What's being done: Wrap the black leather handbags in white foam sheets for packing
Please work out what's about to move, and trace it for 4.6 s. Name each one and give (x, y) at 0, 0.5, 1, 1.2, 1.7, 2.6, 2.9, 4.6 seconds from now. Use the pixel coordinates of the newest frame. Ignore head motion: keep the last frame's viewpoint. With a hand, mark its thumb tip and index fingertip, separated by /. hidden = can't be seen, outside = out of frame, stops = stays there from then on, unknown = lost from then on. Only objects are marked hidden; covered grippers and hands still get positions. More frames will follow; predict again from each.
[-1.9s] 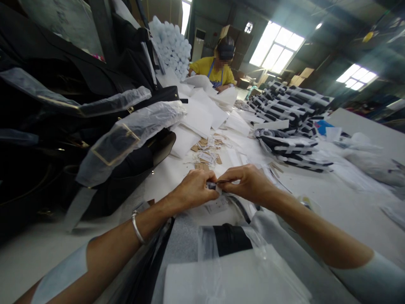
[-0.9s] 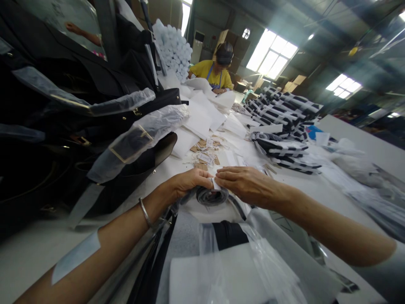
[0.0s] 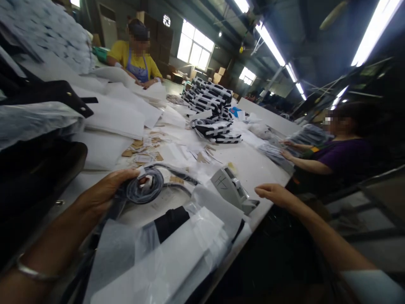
black handbag wrapped in white foam: (165, 253) (168, 253) (162, 271) (150, 279) (129, 289) (136, 286) (149, 285) (303, 179)
coiled plastic-wrapped strap: (145, 186) (144, 184) (148, 186) (145, 186) (138, 191) (147, 193) (146, 181) (269, 138)
left hand: (141, 177)/(147, 173) (139, 176)/(148, 171) (143, 175)/(143, 175) (144, 175)/(144, 176) (143, 178)/(145, 173) (144, 179)/(145, 179) (137, 174)/(139, 170) (267, 130)/(267, 133)
right hand: (252, 189)/(252, 192) (255, 198)/(255, 201) (264, 214)/(268, 219) (254, 182)/(254, 183) (135, 178)/(155, 170) (147, 179)/(143, 169) (203, 248)/(215, 253) (302, 183)/(297, 184)

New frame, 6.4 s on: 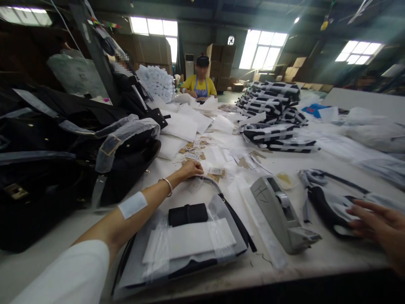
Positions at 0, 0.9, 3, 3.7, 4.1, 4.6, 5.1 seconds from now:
paper hang tag with string: (216, 172) (290, 189) hidden (320, 179) (318, 178) (313, 179) (328, 174)
left hand: (207, 170)/(202, 172) (310, 175)/(292, 175) (322, 179)/(317, 180) (311, 182)/(310, 181) (306, 179)/(306, 179) (309, 175)/(305, 178) (312, 178)/(309, 177)

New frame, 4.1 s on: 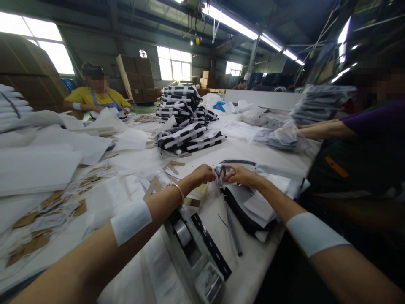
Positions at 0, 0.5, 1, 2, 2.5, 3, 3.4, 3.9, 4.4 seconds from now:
paper hang tag with string: (223, 173) (222, 175) (230, 165) hidden hidden hidden hidden hidden hidden
left hand: (215, 180)/(214, 180) (218, 172)/(216, 176) (220, 175)/(217, 175) (218, 176)/(216, 169) (221, 176)/(217, 179) (220, 182)/(218, 178) (220, 177)/(215, 181) (223, 178)/(216, 176) (214, 176)/(213, 179)
right hand: (228, 183)/(220, 173) (221, 182)/(220, 178) (227, 164)/(228, 165) (217, 175)/(221, 174) (218, 175)/(220, 174) (219, 175)/(220, 174) (219, 176)/(221, 175) (222, 170)/(223, 170) (216, 179)/(216, 173)

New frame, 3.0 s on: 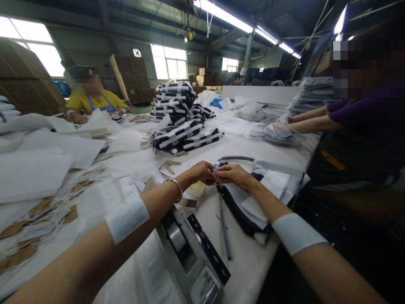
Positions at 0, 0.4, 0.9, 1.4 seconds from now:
left hand: (217, 181)/(214, 176) (217, 176)/(212, 180) (220, 177)/(213, 175) (211, 175)/(210, 178)

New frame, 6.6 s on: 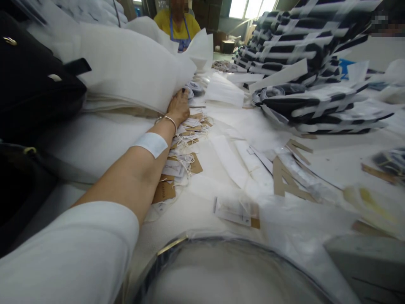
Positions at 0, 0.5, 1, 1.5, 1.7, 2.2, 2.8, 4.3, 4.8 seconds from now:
black handbag wrapped in white foam: (228, 283) (228, 283) (228, 283) (228, 283) (228, 283) outside outside outside outside
coiled plastic-wrapped strap: (196, 89) (196, 89) (231, 98) outside outside outside outside outside outside
left hand: (190, 105)/(187, 89) (187, 105)/(184, 102) (218, 105)/(217, 106) outside outside/(156, 256) outside outside outside outside

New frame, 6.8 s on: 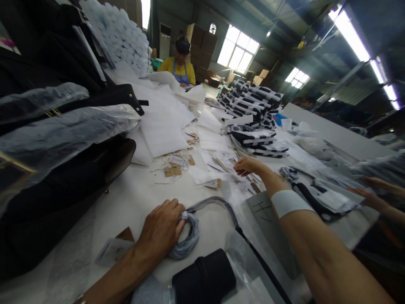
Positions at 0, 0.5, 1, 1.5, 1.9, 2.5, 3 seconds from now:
black handbag wrapped in white foam: (208, 287) (207, 287) (211, 298) outside outside outside outside
coiled plastic-wrapped strap: (185, 235) (184, 235) (185, 234) (186, 231) (185, 234) (182, 230) (177, 225)
brown cardboard strip: hidden hidden (251, 172) (244, 217) (187, 241) (185, 246) (191, 256)
left hand: (181, 218)/(183, 217) (181, 217)/(184, 216) (181, 218)/(183, 217) (183, 217)/(183, 214) (185, 217)/(184, 212) (183, 217)/(182, 212) (179, 212)/(178, 209)
right hand: (233, 173)/(236, 172) (255, 195)/(253, 190) (247, 161)/(249, 162) (228, 224)/(230, 210) (207, 241)/(189, 229) (196, 278)/(190, 289) (204, 273)/(190, 287)

